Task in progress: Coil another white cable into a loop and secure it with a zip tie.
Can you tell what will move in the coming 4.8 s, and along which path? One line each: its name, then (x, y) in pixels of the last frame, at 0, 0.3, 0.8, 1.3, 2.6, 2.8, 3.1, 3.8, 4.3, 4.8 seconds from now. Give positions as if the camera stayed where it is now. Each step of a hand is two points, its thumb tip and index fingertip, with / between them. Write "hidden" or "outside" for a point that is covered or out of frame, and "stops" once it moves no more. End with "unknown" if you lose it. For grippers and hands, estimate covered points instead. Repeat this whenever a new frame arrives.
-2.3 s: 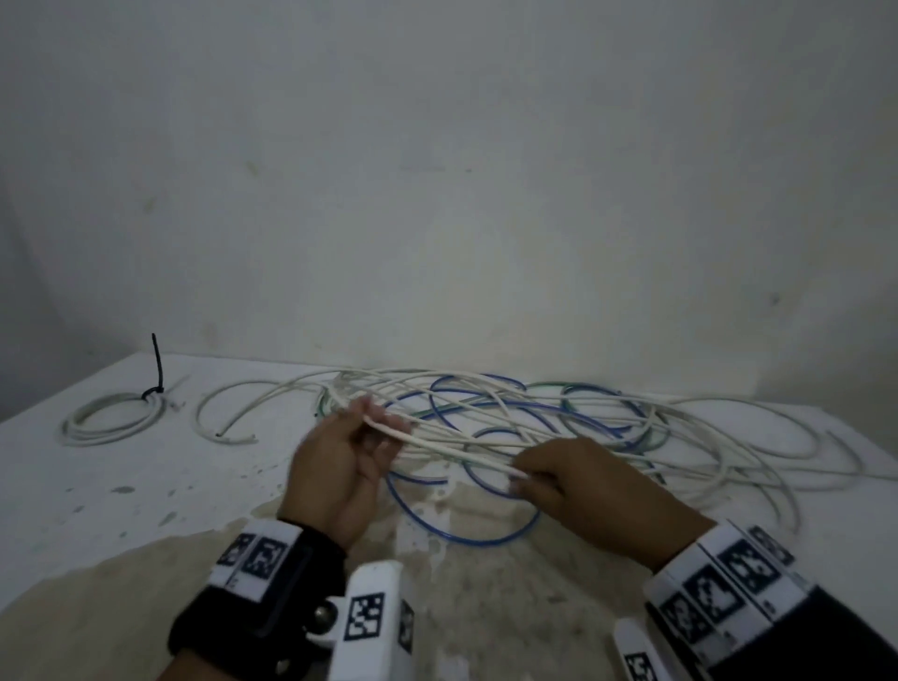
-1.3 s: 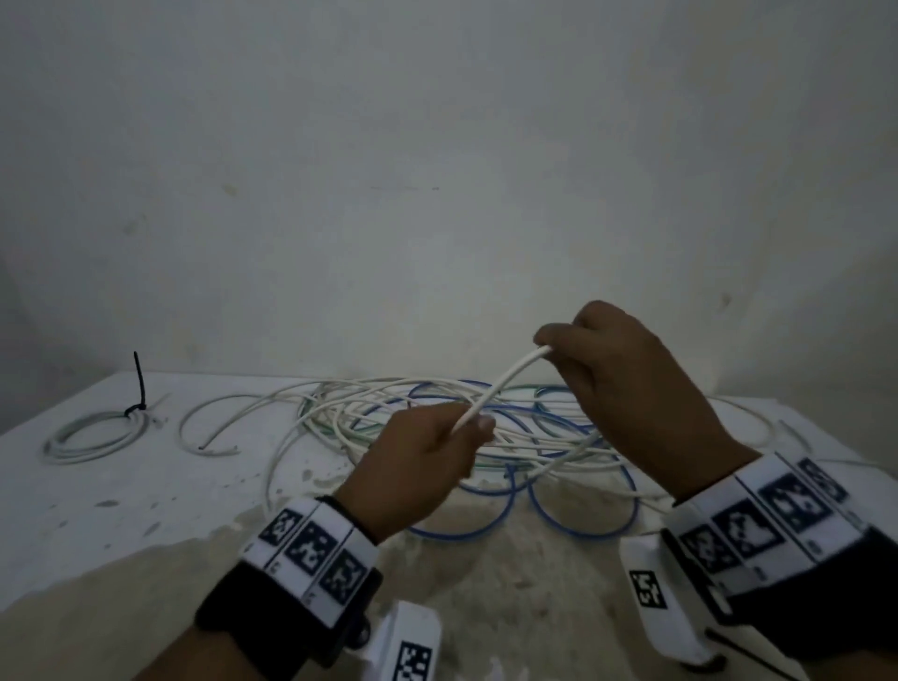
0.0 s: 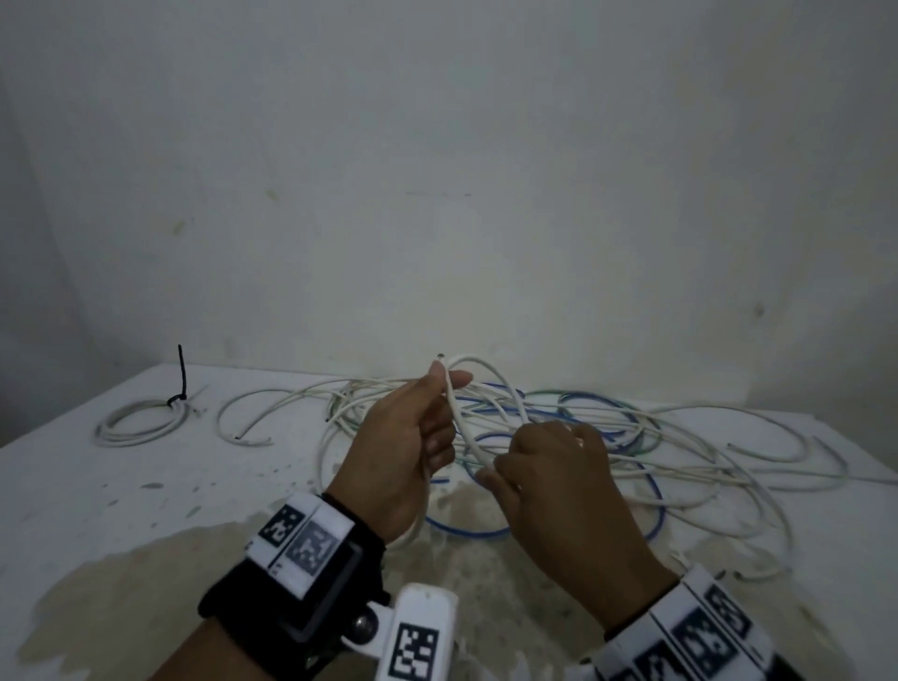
white cable: (466, 428) (471, 385) (401, 399) (339, 448) (332, 487) (351, 388) (316, 375) (318, 433) (249, 474) (223, 467)
left hand: (436, 362)/(471, 383) (417, 343)/(439, 369) (372, 309)/(376, 333) (289, 343)/(294, 356) (247, 433)/(250, 464) (303, 448)/(325, 476) (329, 420)/(328, 468) (301, 382)/(355, 420) (189, 412)/(204, 448) (152, 406)/(161, 441)
right hand: (481, 478)/(503, 506) (486, 451)/(505, 437) (397, 497)/(396, 552) (386, 576)/(395, 579) (439, 386)/(468, 412) (417, 329)/(452, 364) (372, 348)/(358, 368) (334, 473)/(308, 441) (295, 544)/(293, 539) (300, 460)/(308, 438)

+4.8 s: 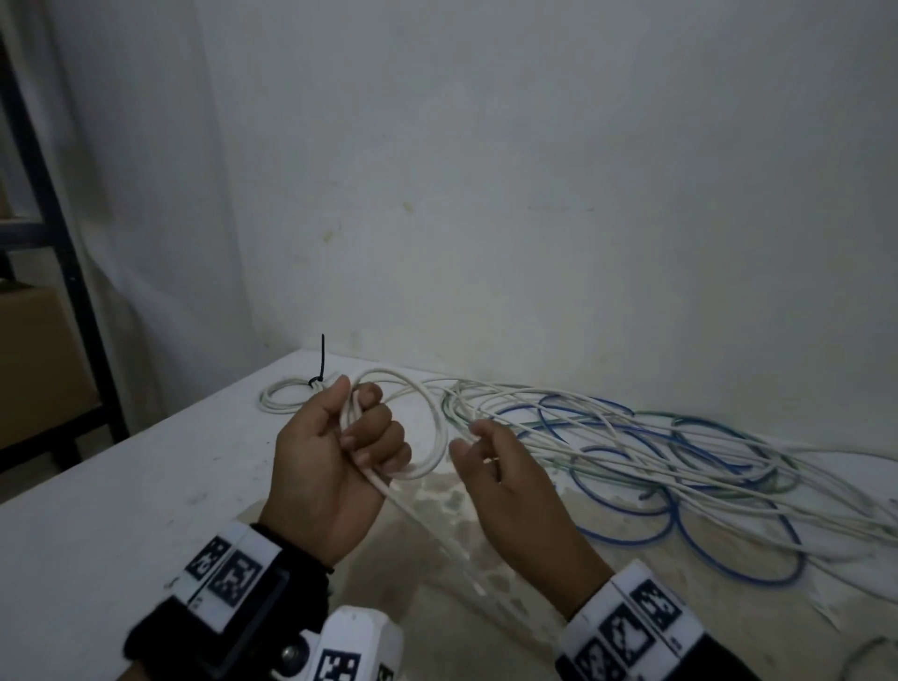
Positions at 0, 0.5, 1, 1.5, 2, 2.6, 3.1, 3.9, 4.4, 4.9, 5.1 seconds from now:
white cable: (401, 433) (437, 431) (460, 425) (456, 459) (511, 481) (609, 504) (618, 490) (644, 395) (660, 407) (665, 421) (641, 438)
left hand: (352, 377)/(364, 405) (375, 375)/(406, 410) (404, 376)/(427, 423) (419, 358)/(472, 389) (488, 372)/(499, 401) (516, 441)/(495, 448) (522, 437)/(505, 457) (493, 468)/(533, 448) (477, 508)/(506, 500) (519, 509)/(523, 499) (542, 493)/(555, 499)
right hand: (451, 438)/(454, 421) (471, 416)/(460, 441) (492, 404)/(487, 399) (456, 437)/(430, 393) (526, 415)/(524, 441) (633, 412)/(620, 454) (672, 405)/(639, 443) (721, 353)/(711, 366) (730, 370)/(735, 386) (728, 370)/(722, 380) (689, 387)/(672, 399)

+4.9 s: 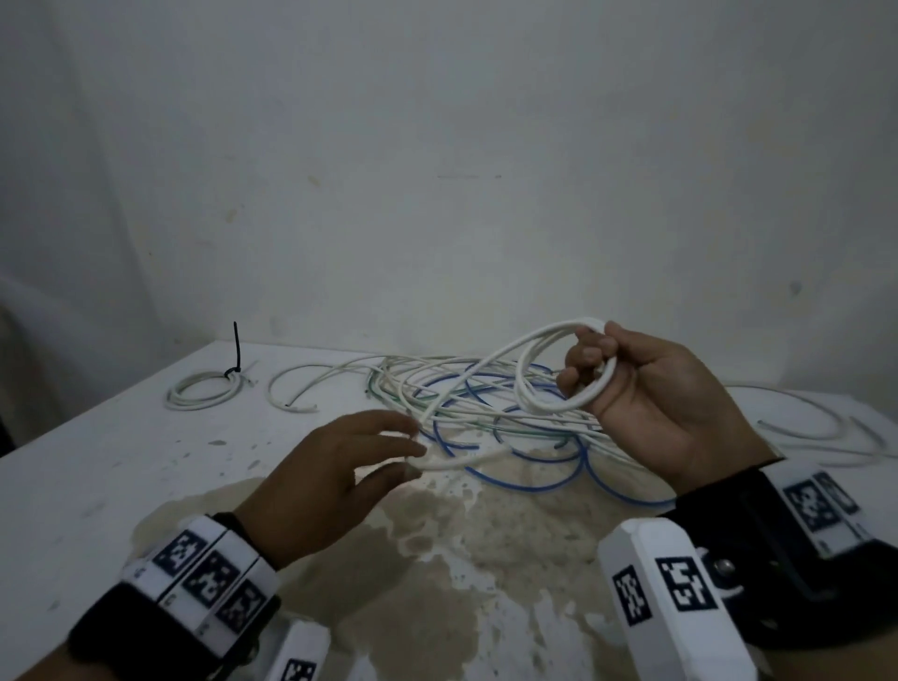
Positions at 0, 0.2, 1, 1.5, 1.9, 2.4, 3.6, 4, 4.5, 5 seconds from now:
white cable: (550, 369) (529, 387) (465, 403) (483, 479) (494, 511) (493, 495) (533, 484) (587, 501) (634, 536) (593, 532)
left hand: (421, 468)/(429, 459) (435, 449)/(451, 453) (498, 433)/(504, 464) (492, 442)/(489, 363) (474, 420)/(503, 427) (460, 407)/(477, 467) (486, 418)/(526, 456) (561, 420)/(587, 452) (622, 458)/(635, 475) (558, 462)/(588, 471)
right hand: (602, 316)/(597, 326) (574, 336)/(558, 348) (489, 396)/(453, 425) (507, 405)/(497, 416) (504, 405)/(494, 423) (508, 415)/(490, 437) (554, 405)/(536, 407) (625, 428)/(600, 428) (654, 467)/(635, 441) (763, 562)/(758, 574)

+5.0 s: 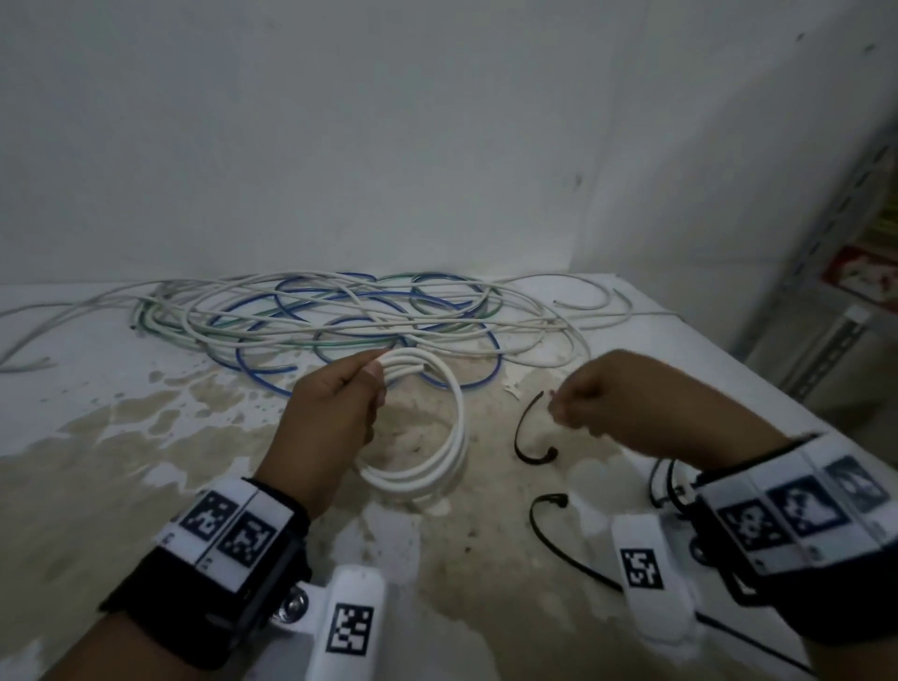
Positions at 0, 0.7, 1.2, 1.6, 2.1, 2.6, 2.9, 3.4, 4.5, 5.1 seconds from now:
white cable: (411, 421) (378, 393) (317, 365) (338, 379) (365, 398) (341, 401) (341, 404) (341, 445) stops
black zip tie: (558, 550) (482, 454) (347, 300) (317, 372) (311, 345) (283, 338) (285, 339) (304, 347) (319, 341) (326, 352)
left hand: (371, 361)/(400, 363) (332, 350)/(343, 324) (253, 331)/(275, 311) unknown
right hand: (550, 408)/(546, 419) (508, 407)/(509, 407) (382, 307)/(385, 346) (372, 393)/(379, 418) (345, 397)/(340, 412) (318, 365)/(310, 384) (329, 381)/(312, 386) (330, 359)/(326, 356) (358, 342)/(343, 322) (355, 348)/(346, 336)

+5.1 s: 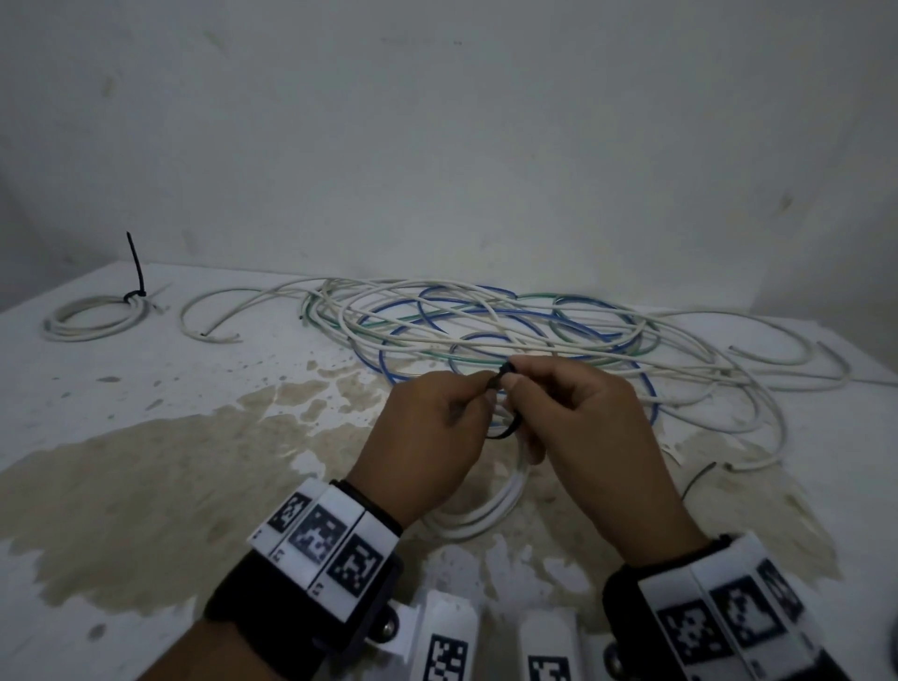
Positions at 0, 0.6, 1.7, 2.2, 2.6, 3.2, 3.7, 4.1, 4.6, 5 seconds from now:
white cable: (480, 484) (490, 484) (499, 481) (504, 478) (509, 477) (507, 483) (507, 489) (505, 477) (502, 459) (504, 452)
black zip tie: (505, 393) (508, 414) (531, 378) (532, 383) (528, 379) (528, 383) (528, 384) (532, 374) (483, 367) (492, 355)
left hand: (487, 388)/(508, 393) (500, 389)/(509, 420) (511, 397)/(518, 422) (505, 371)/(511, 358) (527, 389)/(538, 366) (504, 397)/(514, 394) (514, 397)/(524, 388) (515, 399)/(506, 370) (476, 374)/(475, 389) (472, 373)/(476, 391)
right hand: (507, 377)/(500, 362) (498, 383)/(505, 388) (508, 383)/(505, 404) (517, 366)/(515, 369) (523, 375)/(505, 375) (516, 381)/(509, 386) (519, 390)/(506, 393) (523, 380)/(512, 393) (522, 390)/(521, 374) (540, 383)/(526, 394)

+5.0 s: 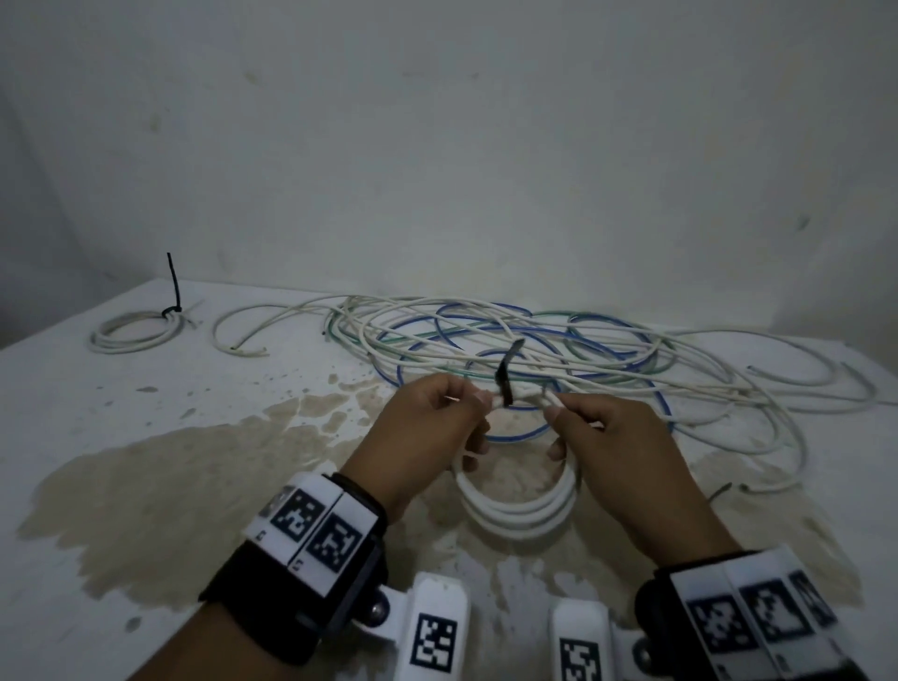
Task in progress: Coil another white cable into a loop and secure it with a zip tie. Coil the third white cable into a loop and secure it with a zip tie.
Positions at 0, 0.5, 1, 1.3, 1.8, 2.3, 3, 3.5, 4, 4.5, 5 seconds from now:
white cable: (515, 466) (387, 416) (147, 362) (105, 317) (136, 320) (140, 325) (124, 316) stops
black zip tie: (504, 372) (379, 328) (127, 295) (78, 266) (117, 278) (121, 282) (109, 274) stops
white cable: hidden hidden hidden hidden hidden hidden hidden hidden (523, 334) (530, 206) outside
left hand: (485, 389)/(488, 407) (342, 410)/(350, 437) (86, 362)/(102, 365) (61, 317)/(69, 321) (96, 318)/(86, 331) (90, 326)/(82, 338) (231, 325)/(219, 345) (393, 375)/(402, 377) (398, 383)/(407, 384) (396, 388)/(403, 386) (408, 347)/(378, 303)
right hand: (551, 400)/(537, 411) (424, 412)/(412, 422) (194, 342)/(188, 351) (255, 342)/(247, 354) (272, 357)/(264, 370) (275, 356)/(266, 369) (321, 349)/(318, 367) (525, 363)/(539, 388) (521, 346)/(517, 345) (550, 201)/(549, 206) outside

